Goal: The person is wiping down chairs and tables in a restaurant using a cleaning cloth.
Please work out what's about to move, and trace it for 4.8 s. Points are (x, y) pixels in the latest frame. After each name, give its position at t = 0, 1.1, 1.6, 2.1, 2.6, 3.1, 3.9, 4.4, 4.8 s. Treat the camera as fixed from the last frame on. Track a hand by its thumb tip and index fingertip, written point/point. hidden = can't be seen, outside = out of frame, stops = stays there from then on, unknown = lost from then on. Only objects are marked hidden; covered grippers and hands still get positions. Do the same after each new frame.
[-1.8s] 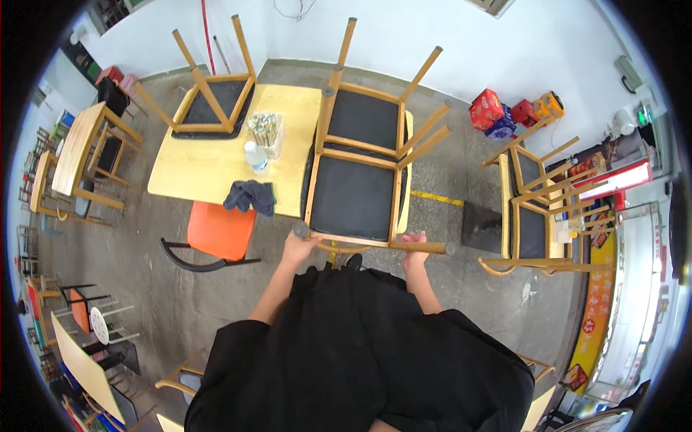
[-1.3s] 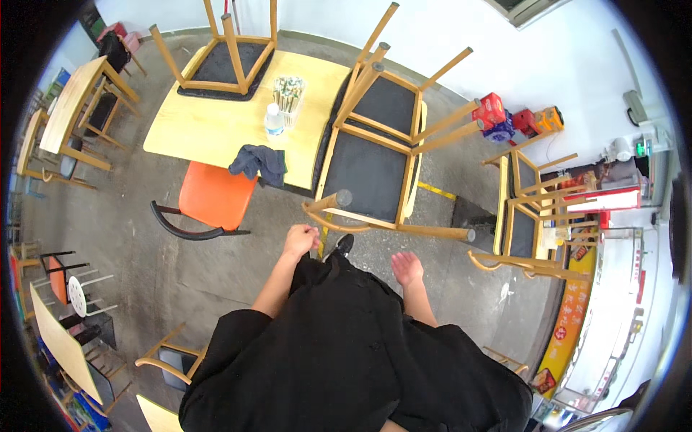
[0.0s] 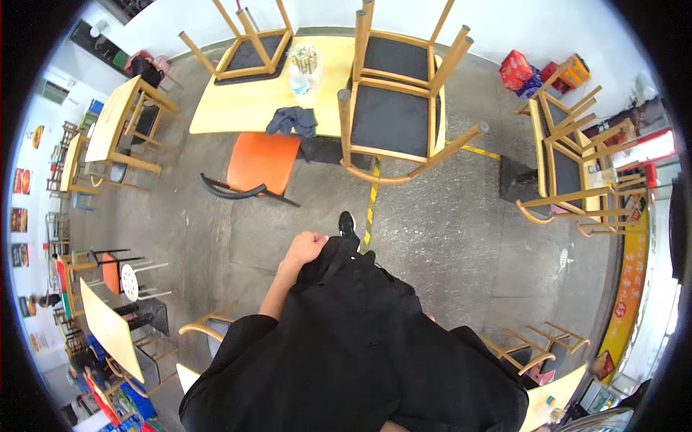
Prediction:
dark gray cleaning cloth: (293, 121) (293, 121) (293, 121) (288, 125) (247, 138) (211, 138) (196, 141) (181, 127) (189, 142)
left hand: (326, 237)/(316, 244) (229, 247)/(228, 255) (217, 222)/(217, 232) (207, 199)/(207, 208) (209, 150)/(209, 145) (202, 144)/(208, 143) (194, 145)/(196, 144) (181, 127)/(185, 119) (192, 137)/(197, 131)
right hand: (417, 311)/(421, 312) (346, 221)/(351, 222) (291, 161)/(299, 155) (290, 124)/(295, 116) (245, 129)/(251, 129) (212, 127)/(217, 127) (198, 141)/(202, 135) (178, 147)/(179, 136) (186, 145)/(196, 126)

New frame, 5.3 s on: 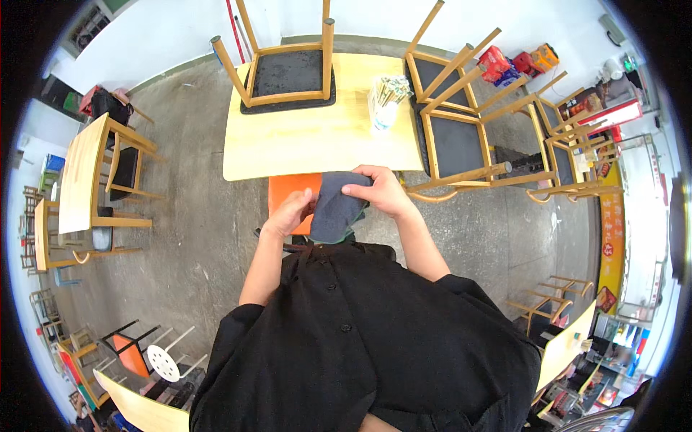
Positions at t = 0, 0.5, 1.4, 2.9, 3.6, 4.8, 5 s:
dark gray cleaning cloth: (337, 204) (349, 205) (359, 227) (368, 305) (337, 271) (333, 246) (327, 242)
orange chair with black frame: (299, 195) (299, 195) (299, 195) (301, 204) (295, 227) (293, 217) (290, 218)
left hand: (312, 195)/(327, 199) (335, 205)/(339, 197) (350, 230)/(345, 212) (310, 258)/(299, 252) (303, 292)/(292, 291) (272, 268)/(271, 276) (271, 269)/(270, 276)
right hand: (345, 192)/(346, 184) (361, 191)/(362, 181) (360, 232)/(360, 212) (362, 305)/(378, 299) (332, 271)/(343, 263) (334, 248)/(331, 247) (330, 244)/(323, 238)

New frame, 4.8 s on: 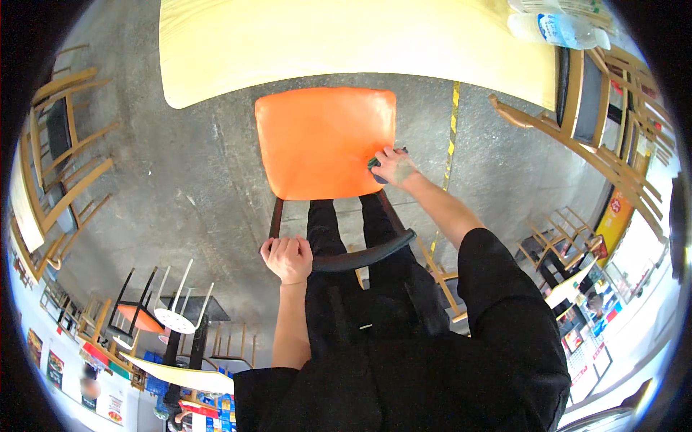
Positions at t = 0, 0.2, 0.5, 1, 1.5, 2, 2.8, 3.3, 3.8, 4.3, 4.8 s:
dark gray cleaning cloth: (381, 167) (372, 164) (327, 170) (380, 179) (328, 172) (418, 141) (372, 153) (351, 88) (257, 149) (284, 96) (286, 177)
orange chair with black frame: (327, 143) (321, 144) (325, 140) (319, 148) (319, 148) (317, 150) (321, 145) (315, 141) (300, 144) (304, 145) (313, 140)
right hand: (384, 174)/(378, 171) (380, 169)/(368, 159) (337, 173)/(322, 167) (388, 184)/(379, 179) (341, 177)/(329, 170) (416, 154)/(415, 140) (372, 157)/(372, 138) (346, 96)/(354, 82) (267, 154)/(257, 150) (299, 103)/(280, 94) (289, 181)/(283, 180)

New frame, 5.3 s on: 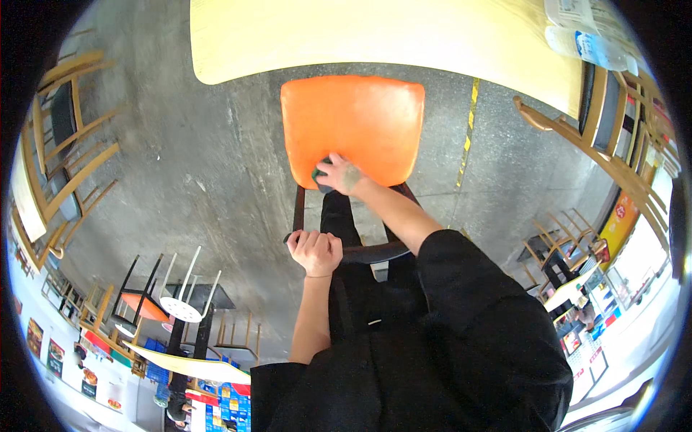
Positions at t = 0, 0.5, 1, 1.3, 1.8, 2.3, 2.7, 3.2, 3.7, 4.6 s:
dark gray cleaning cloth: (325, 175) (333, 127) (359, 86) (351, 160) (388, 84) (374, 139) (391, 121) (407, 98) (400, 150) (287, 173)
orange chair with black frame: (353, 130) (361, 130) (362, 130) (366, 129) (364, 131) (366, 130) (369, 128) (364, 132) (360, 134) (334, 145)
left hand: (327, 235)/(326, 244) (327, 233)/(326, 244) (323, 230)/(323, 244) (324, 224)/(324, 229) (324, 224)/(323, 231) (322, 225)/(322, 239) (325, 222)/(324, 235) (319, 226)/(321, 241) (321, 229)/(323, 239) (327, 235)/(324, 245)
right hand: (328, 175)/(321, 173) (342, 137)/(328, 127) (366, 100)/(357, 88) (362, 160)/(349, 153) (393, 97)/(389, 79) (377, 147)/(369, 136) (397, 133)/(389, 120) (401, 108)/(407, 91) (404, 158)/(397, 147) (298, 182)/(284, 170)

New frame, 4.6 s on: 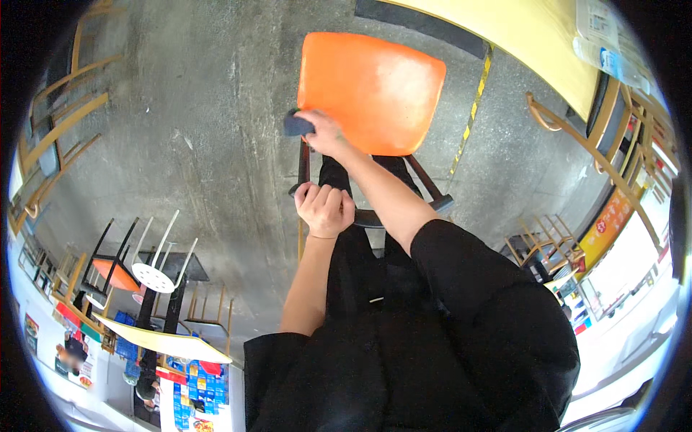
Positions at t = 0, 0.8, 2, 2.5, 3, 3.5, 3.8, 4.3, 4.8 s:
dark gray cleaning cloth: (297, 125) (314, 150) (422, 179) (412, 156) (429, 181) (470, 185) (450, 197) (395, 208) (440, 198)
orange chair with black frame: (369, 94) (382, 95) (405, 96) (415, 96) (408, 100) (390, 103) (405, 108) (398, 113) (405, 114)
left hand: (342, 191)/(337, 201) (344, 191)/(340, 201) (431, 202)/(414, 208) (428, 199)/(421, 211) (419, 203)/(417, 209) (405, 190)/(400, 189) (330, 190)/(317, 164) (309, 198)/(285, 178) (291, 186)/(289, 174)
right hand: (307, 137)/(294, 122) (324, 161)/(315, 140) (417, 170)/(420, 170) (403, 150)/(404, 151) (420, 180)/(425, 182) (467, 184)/(470, 186) (446, 195)/(461, 196) (386, 204)/(403, 213) (432, 198)/(442, 206)

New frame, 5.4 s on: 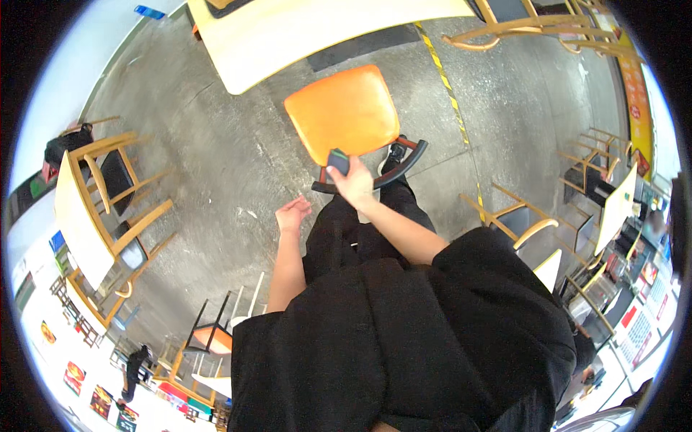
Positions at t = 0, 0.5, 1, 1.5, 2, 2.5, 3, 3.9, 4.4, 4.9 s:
dark gray cleaning cloth: (338, 164) (323, 190) (436, 155) (449, 136) (447, 47) outside stops
orange chair with black frame: (343, 113) (343, 113) (349, 114) (347, 113) (348, 114) (348, 114) (348, 114) (341, 112) (331, 109) (251, 171)
left hand: (299, 196)/(304, 197) (293, 206)/(297, 205) (339, 193)/(317, 180) (337, 181)/(326, 173) (331, 188)/(327, 196) (358, 206)/(356, 212) (356, 193)/(353, 197) (303, 274)/(305, 278) (297, 261)/(304, 263) (303, 255)/(311, 258)
right hand: (330, 166)/(346, 158) (328, 201)/(316, 192) (437, 164)/(431, 153) (442, 132)/(454, 132) (441, 39)/(449, 39) (410, 59)/(420, 52) (398, 142)/(397, 138) (314, 187)/(330, 174) (308, 164)/(324, 151) (268, 193)/(285, 194)

